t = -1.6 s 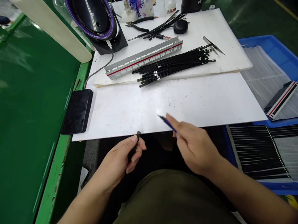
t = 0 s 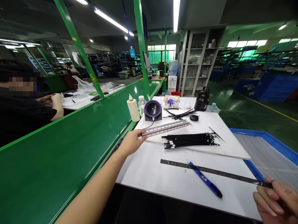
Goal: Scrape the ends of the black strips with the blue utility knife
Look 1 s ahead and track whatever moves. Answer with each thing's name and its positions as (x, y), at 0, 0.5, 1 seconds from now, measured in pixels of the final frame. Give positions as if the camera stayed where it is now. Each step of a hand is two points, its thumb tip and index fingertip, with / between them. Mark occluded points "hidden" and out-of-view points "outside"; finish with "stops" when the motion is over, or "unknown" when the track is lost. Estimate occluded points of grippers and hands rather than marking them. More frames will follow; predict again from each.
grey model train shell with red stripe: (165, 128) (182, 151) (183, 151)
left hand: (149, 137)/(148, 138) (147, 167)/(145, 165) (150, 167)/(146, 165)

